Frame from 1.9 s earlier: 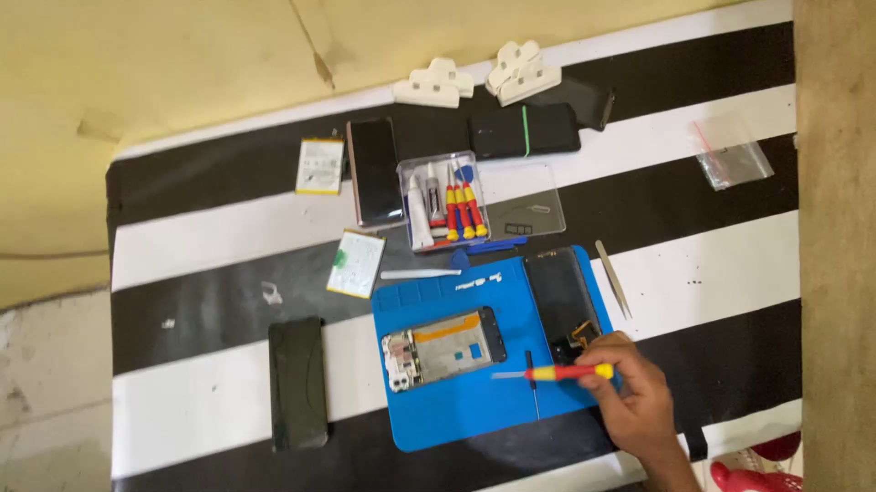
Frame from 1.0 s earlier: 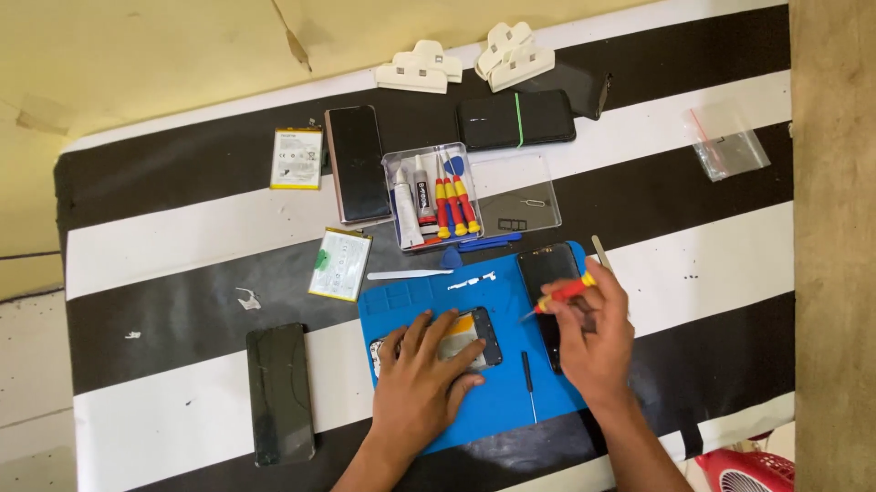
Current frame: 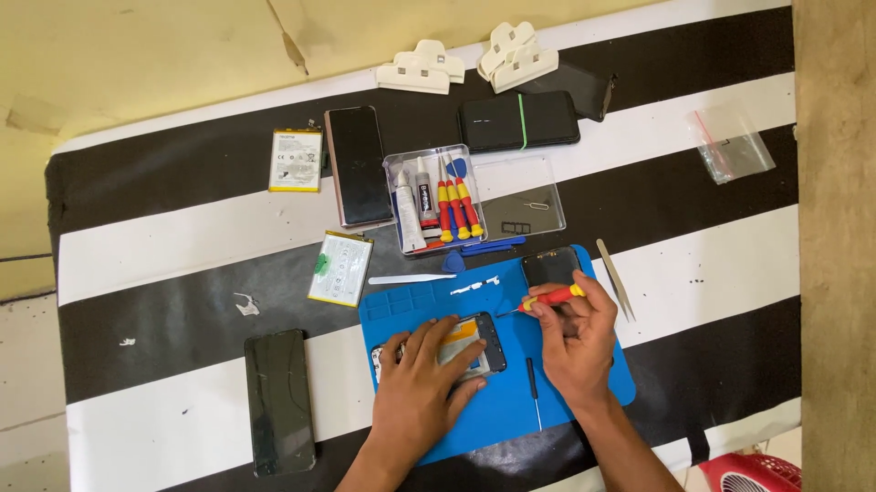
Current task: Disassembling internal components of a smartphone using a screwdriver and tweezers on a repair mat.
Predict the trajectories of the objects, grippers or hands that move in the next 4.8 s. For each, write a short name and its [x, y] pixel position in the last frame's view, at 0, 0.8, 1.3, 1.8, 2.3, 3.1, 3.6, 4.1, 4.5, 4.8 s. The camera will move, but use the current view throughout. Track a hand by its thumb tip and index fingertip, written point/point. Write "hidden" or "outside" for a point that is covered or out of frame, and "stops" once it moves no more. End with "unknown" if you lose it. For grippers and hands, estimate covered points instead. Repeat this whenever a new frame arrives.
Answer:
right hand: [539, 310]/[573, 275] [540, 309]/[575, 275] [546, 306]/[586, 272] [548, 299]/[591, 266] [546, 303]/[585, 273] [551, 302]/[590, 273] [550, 303]/[590, 273] [542, 309]/[578, 276] [543, 313]/[581, 280] [536, 318]/[568, 283]

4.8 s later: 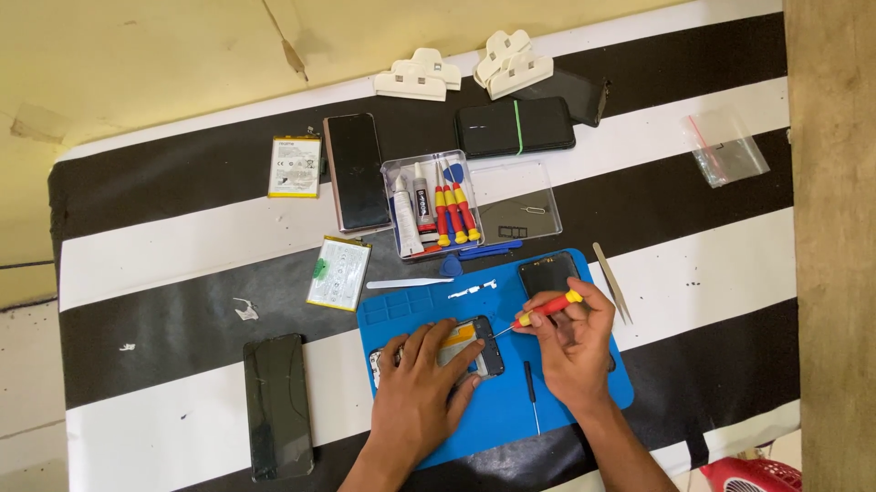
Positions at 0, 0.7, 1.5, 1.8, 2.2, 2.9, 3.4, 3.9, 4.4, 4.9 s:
red and yellow screwdriver: [546, 309] [545, 308] [547, 305] [546, 306] [545, 309] [524, 331] [524, 326] [511, 332] [517, 323] [515, 324]
left hand: [479, 377]/[480, 342] [478, 377]/[479, 342] [479, 376]/[480, 342] [478, 377]/[479, 342] [479, 378]/[480, 342] [480, 377]/[480, 342] [481, 377]/[480, 342] [481, 376]/[477, 336] [388, 338]/[390, 312] [387, 335]/[397, 316]
right hand: [534, 320]/[565, 284] [534, 318]/[567, 281] [537, 314]/[569, 276] [536, 314]/[567, 276] [532, 320]/[565, 284] [509, 347]/[516, 329] [509, 340]/[530, 310] [512, 338]/[514, 317] [518, 339]/[523, 309] [509, 337]/[524, 307]

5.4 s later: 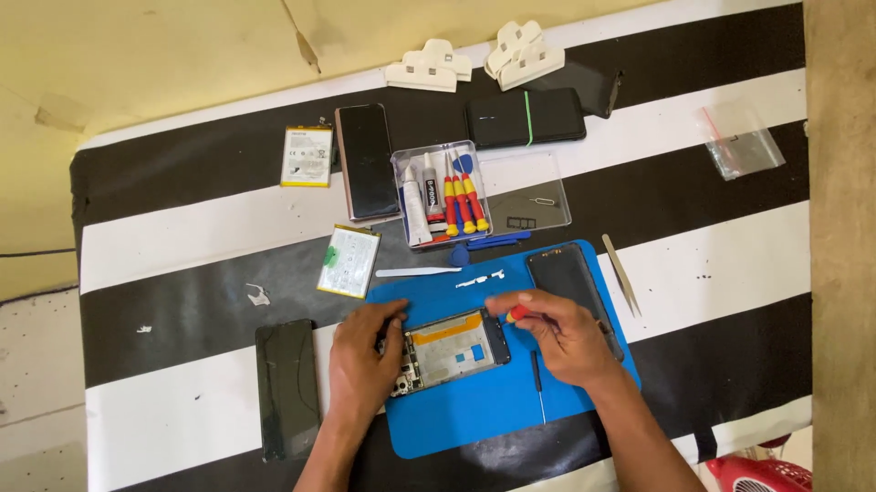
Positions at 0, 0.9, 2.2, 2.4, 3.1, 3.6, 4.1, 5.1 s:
red and yellow screwdriver: [516, 314] [522, 309] [542, 276] [539, 273] [553, 293] [546, 298] stops
left hand: [398, 325]/[405, 306] [415, 329]/[415, 312] stops
right hand: [520, 326]/[521, 299] [516, 321]/[524, 293] [523, 292]/[561, 250] [521, 292]/[557, 250] [531, 314]/[570, 264] [526, 319]/[557, 264] [524, 316]/[554, 258] [523, 314]/[554, 256]

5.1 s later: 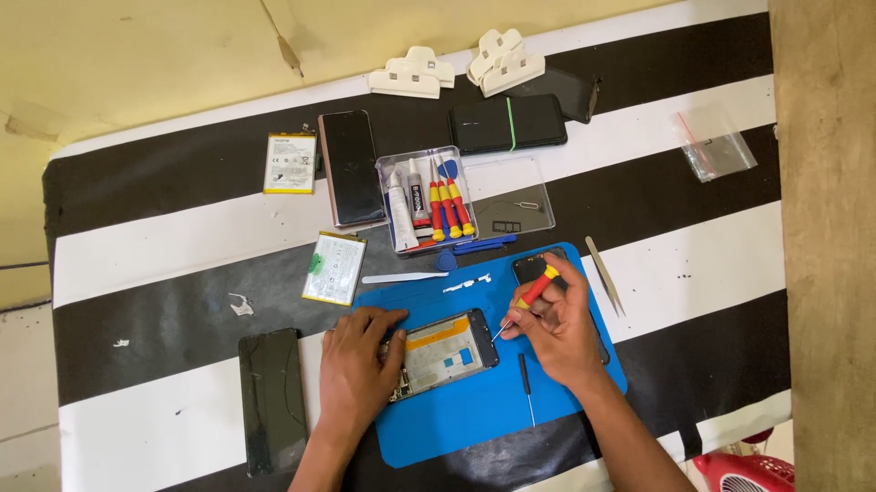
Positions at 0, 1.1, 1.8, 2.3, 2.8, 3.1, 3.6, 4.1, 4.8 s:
red and yellow screwdriver: [532, 292] [525, 304] [519, 325] [511, 331] [504, 337] [510, 331] [507, 334] [507, 333] [503, 325]
right hand: [511, 315]/[540, 257] [510, 327]/[530, 276] [512, 339]/[521, 305] [506, 350]/[500, 334] [496, 356]/[502, 326] [503, 345]/[511, 321] [512, 343]/[508, 323] [503, 349]/[508, 321] [499, 346]/[501, 309]

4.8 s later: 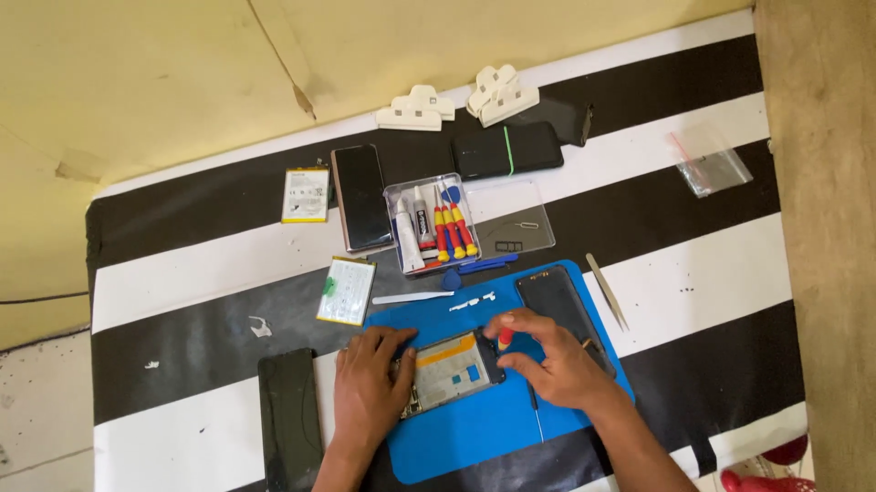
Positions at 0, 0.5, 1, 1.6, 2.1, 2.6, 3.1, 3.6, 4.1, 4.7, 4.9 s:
red and yellow screwdriver: [505, 339] [508, 349] [507, 346] [435, 360] [519, 317] [538, 329] [530, 336] [507, 348] [501, 343] [534, 284] [527, 285]
left hand: [412, 351]/[412, 333] [415, 354]/[410, 333] [418, 355]/[412, 333] [415, 356]/[412, 332] [422, 357]/[415, 332] [424, 358]/[417, 333] [424, 359]/[417, 334] [423, 359]/[417, 333] [423, 358]/[416, 334] [423, 358]/[417, 335] [421, 361]/[422, 348]
right hand: [503, 360]/[502, 323] [508, 356]/[508, 331] [503, 371]/[509, 338] [481, 378]/[481, 346] [498, 340]/[517, 285] [518, 341]/[548, 305] [513, 342]/[513, 333] [507, 364]/[503, 346] [504, 357]/[504, 344] [522, 307]/[549, 251] [514, 305]/[541, 254]

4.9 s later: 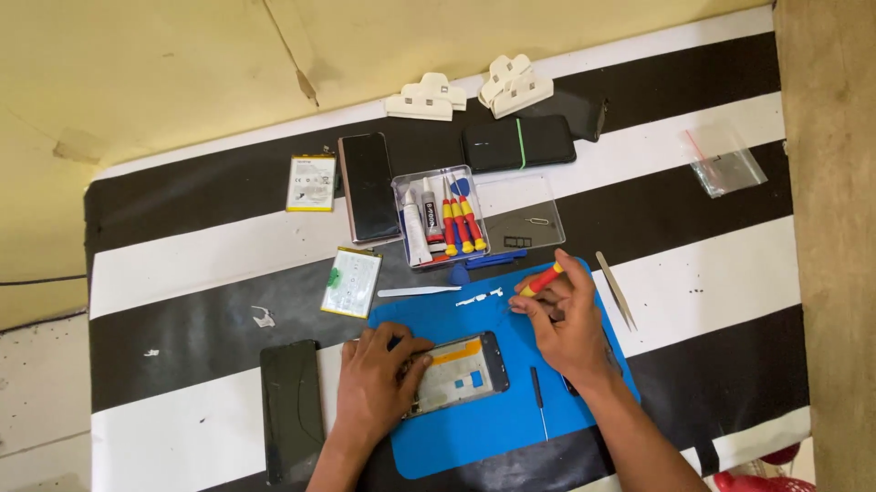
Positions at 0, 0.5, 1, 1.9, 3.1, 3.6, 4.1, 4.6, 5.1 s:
red and yellow screwdriver: [538, 283] [523, 301] [525, 300] [533, 294] [538, 292] [558, 309] [522, 347] [521, 355] [521, 355]
metal tweezers: [616, 288] [616, 288] [616, 288] [616, 288] [616, 288] [616, 288] [616, 288] [619, 277] [538, 292]
right hand: [523, 302]/[554, 252] [511, 322]/[528, 269] [510, 321]/[532, 268] [519, 311]/[545, 261] [521, 313]/[550, 262] [534, 334]/[567, 268] [508, 363]/[522, 304] [621, 294]/[625, 282] [519, 310]/[520, 299]

